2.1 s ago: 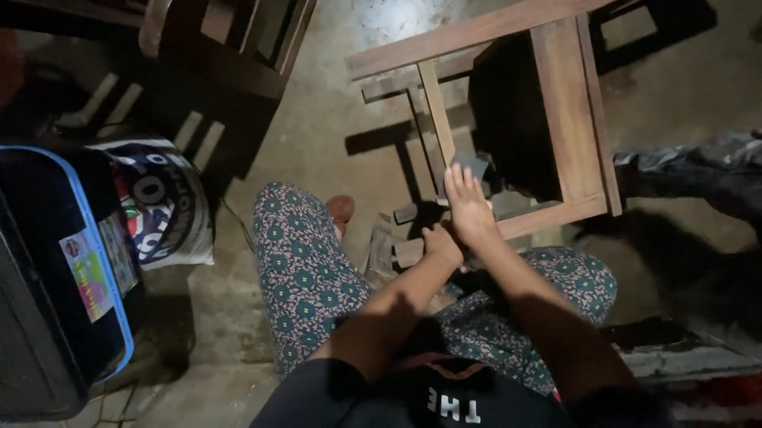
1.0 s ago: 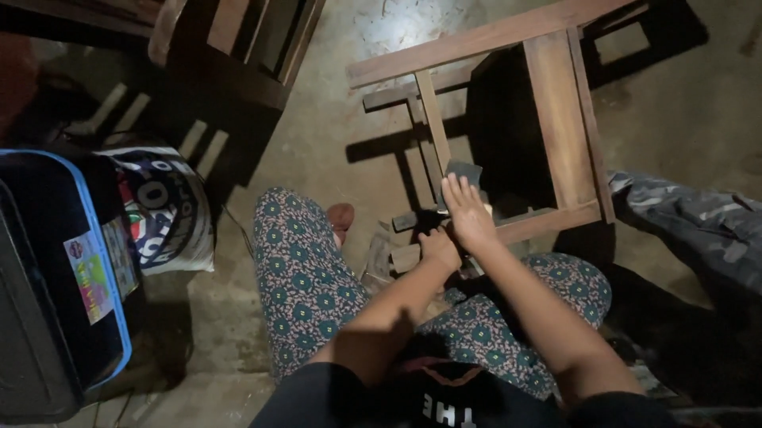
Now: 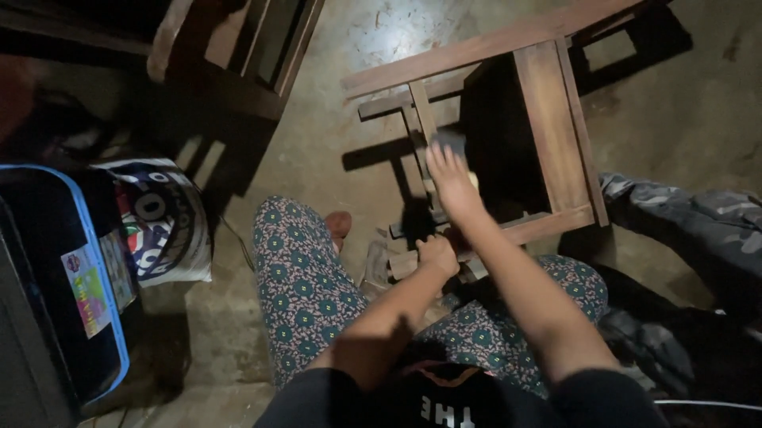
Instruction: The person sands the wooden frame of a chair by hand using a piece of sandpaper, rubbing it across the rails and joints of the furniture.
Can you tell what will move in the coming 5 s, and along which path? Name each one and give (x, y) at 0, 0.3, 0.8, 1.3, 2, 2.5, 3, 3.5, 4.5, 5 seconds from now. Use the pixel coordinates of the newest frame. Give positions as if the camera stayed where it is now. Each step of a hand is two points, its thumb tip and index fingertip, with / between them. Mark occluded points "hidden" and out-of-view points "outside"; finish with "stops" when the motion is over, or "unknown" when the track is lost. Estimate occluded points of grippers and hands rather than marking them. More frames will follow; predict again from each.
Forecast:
dark sandpaper with yellow sponge pad: (449, 155) (452, 166) (466, 207) (462, 199) (466, 209) (467, 208) (454, 169) (445, 143) (447, 204) (439, 176)
left hand: (453, 266)/(443, 248) (457, 269)/(445, 253) (458, 264)/(449, 251) (454, 263)/(446, 250) (455, 262)/(446, 249) (453, 261)/(447, 257) (450, 262)/(442, 248) (449, 265)/(442, 252) (443, 199)/(432, 184) (448, 209)/(460, 193)
right hand: (442, 178)/(427, 150) (448, 189)/(432, 162) (461, 233)/(443, 208) (461, 225)/(441, 199) (464, 234)/(445, 209) (463, 232)/(446, 208) (450, 197)/(430, 167) (438, 169)/(425, 140) (482, 195)/(485, 187) (480, 215)/(481, 206)

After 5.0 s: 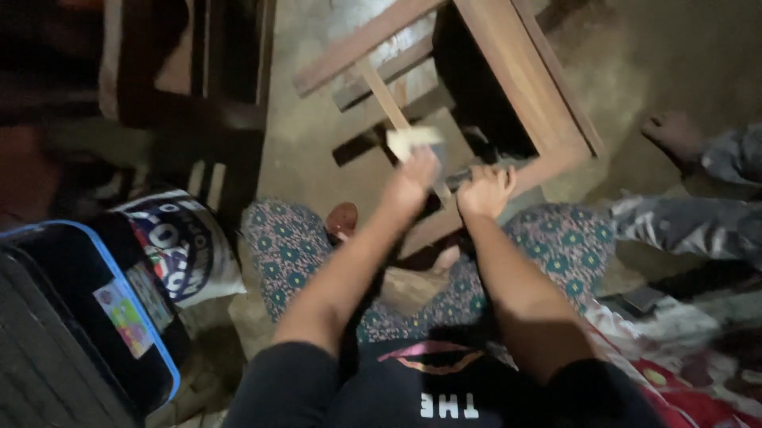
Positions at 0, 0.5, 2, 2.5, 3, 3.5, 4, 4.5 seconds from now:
dark sandpaper with yellow sponge pad: (417, 147) (399, 126) (380, 89) (369, 81) (374, 89) (388, 96) (376, 92) (396, 152)
left hand: (433, 180)/(443, 160) (403, 149)/(420, 130) (388, 123)/(401, 102) (377, 112)/(387, 85) (393, 109)/(389, 88) (412, 128)/(394, 97) (390, 119)/(382, 78) (411, 163)/(414, 135)
right hand: (472, 178)/(473, 169) (478, 176)/(474, 172) (479, 176)/(476, 177) (475, 180)/(472, 178) (474, 178)/(477, 174) (428, 185)/(444, 158) (428, 184)/(447, 172) (429, 185)/(447, 178)

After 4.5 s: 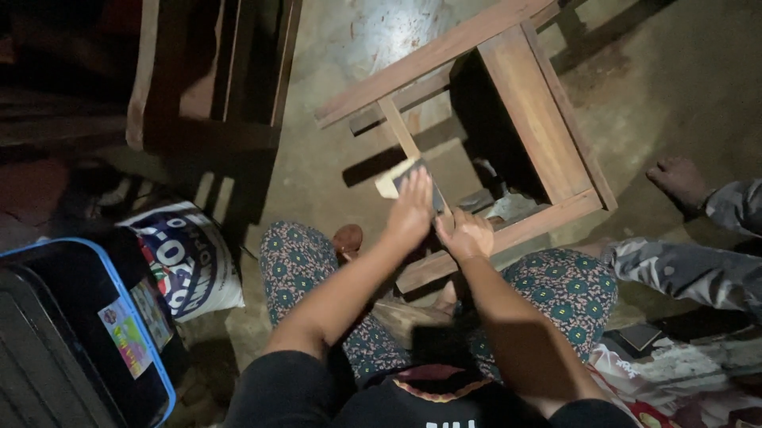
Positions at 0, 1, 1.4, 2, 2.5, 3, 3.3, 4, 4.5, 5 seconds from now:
dark sandpaper with yellow sponge pad: (407, 184) (417, 195) (395, 165) (418, 197) (420, 195) (411, 199) (383, 126) (420, 199) stops
left hand: (421, 196)/(426, 169) (425, 202)/(432, 177) (411, 179)/(416, 156) (428, 211)/(439, 185) (428, 214)/(441, 185) (417, 213)/(431, 187) (401, 148)/(405, 125) (430, 215)/(440, 191) (432, 201)/(442, 184) (426, 207)/(441, 188)

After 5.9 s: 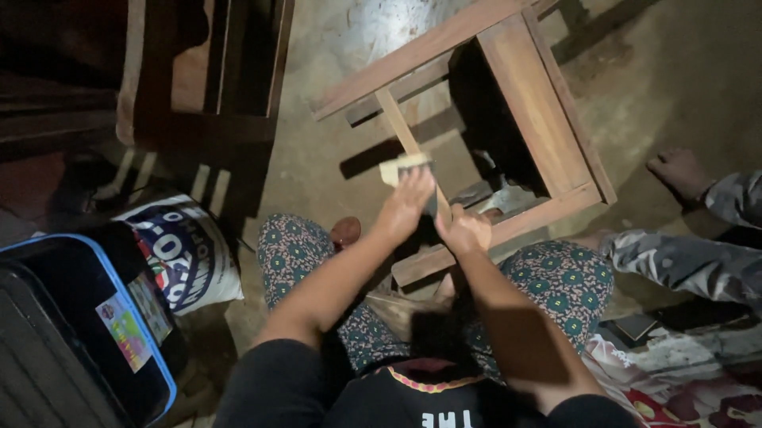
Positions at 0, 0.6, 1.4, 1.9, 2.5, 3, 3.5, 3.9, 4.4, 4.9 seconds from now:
dark sandpaper with yellow sponge pad: (408, 177) (395, 147) (447, 220) (441, 199) (392, 139) (382, 129) (386, 143) (387, 142) (394, 151) (405, 167)
left hand: (417, 187)/(433, 168) (412, 173)/(425, 153) (446, 241)/(464, 223) (448, 228)/(456, 216) (398, 166)/(416, 148) (398, 158)/(411, 140) (411, 169)/(416, 153) (403, 168)/(418, 148) (411, 174)/(424, 156) (429, 200)/(443, 180)
right hand: (433, 214)/(457, 216) (449, 211)/(457, 203) (507, 211)/(515, 186) (506, 213)/(507, 188) (499, 211)/(498, 192) (496, 213)/(495, 196) (494, 212)/(493, 202) stops

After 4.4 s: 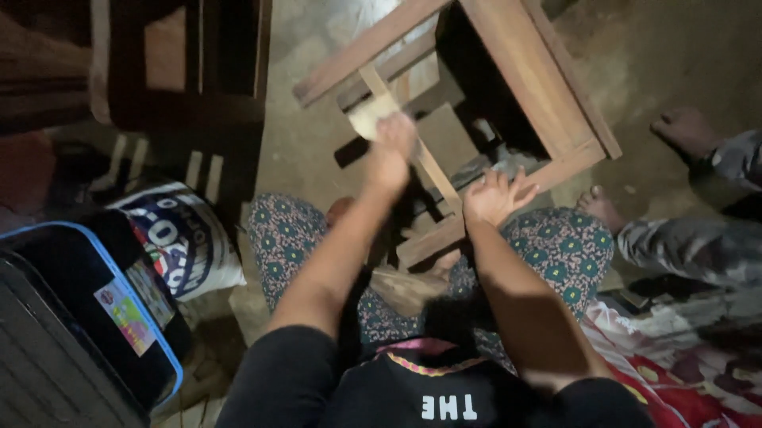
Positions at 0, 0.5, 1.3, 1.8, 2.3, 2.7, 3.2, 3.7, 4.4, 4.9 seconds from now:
dark sandpaper with yellow sponge pad: (381, 122) (393, 138) (364, 91) (373, 80) (332, 52) (339, 81) (336, 98) (353, 138) (380, 127) (404, 126)
light brown wooden chair: (474, 87) (471, 86) (468, 90) (473, 81) (476, 76) (477, 77) (475, 67) (499, 58) (511, 45) (521, 16)
left hand: (400, 146)/(412, 125) (419, 171)/(433, 150) (379, 115)/(391, 90) (383, 100)/(394, 80) (331, 45)/(328, 36) (333, 56)/(328, 51) (331, 76)/(324, 59) (346, 116)/(334, 96) (374, 102)/(371, 108) (386, 98)/(374, 100)
right hand: (481, 182)/(486, 173) (482, 182)/(485, 171) (481, 183)/(485, 172) (484, 184)/(489, 166) (501, 178)/(558, 161) (469, 199)/(531, 201) (474, 197)/(526, 189) (529, 150)/(600, 119) (552, 170)/(609, 139) (578, 124)/(629, 92)

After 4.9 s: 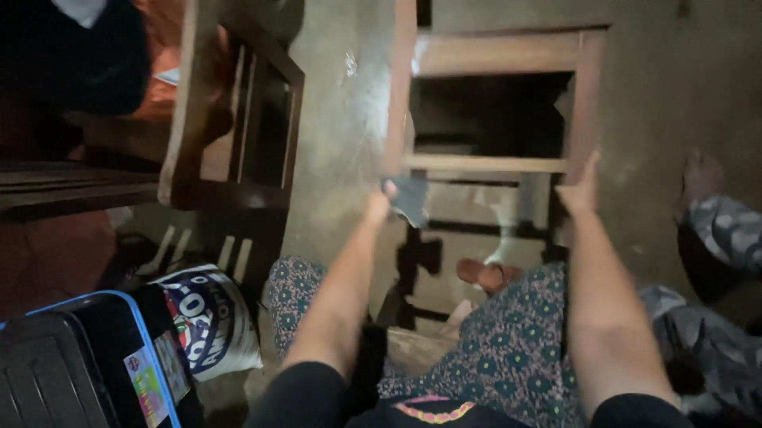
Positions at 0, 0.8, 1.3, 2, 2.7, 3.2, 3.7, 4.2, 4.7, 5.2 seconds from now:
dark sandpaper with yellow sponge pad: (407, 199) (459, 258) (417, 264) (409, 249) (450, 200) (473, 221) (509, 209) (515, 209) (444, 216) (448, 214)
light brown wooden chair: (491, 107) (516, 115) (530, 105) (522, 123) (520, 135) (504, 138) (506, 142) (507, 141) (494, 150) (493, 148)
left hand: (390, 176)/(381, 180) (473, 249)/(468, 249) (409, 247)/(407, 246) (402, 235)/(399, 236) (455, 234)/(473, 213) (485, 248)/(486, 246) (470, 248)/(432, 235) (475, 260)/(441, 236) (423, 249)/(401, 230) (420, 247)/(403, 230)
right hand: (558, 185)/(595, 155) (447, 213)/(464, 201) (489, 225)/(503, 207) (510, 234)/(515, 224) (471, 251)/(476, 230) (474, 207)/(486, 207) (490, 223)/(527, 197) (511, 226)/(523, 190) (453, 219)/(452, 198) (452, 216)/(441, 195)

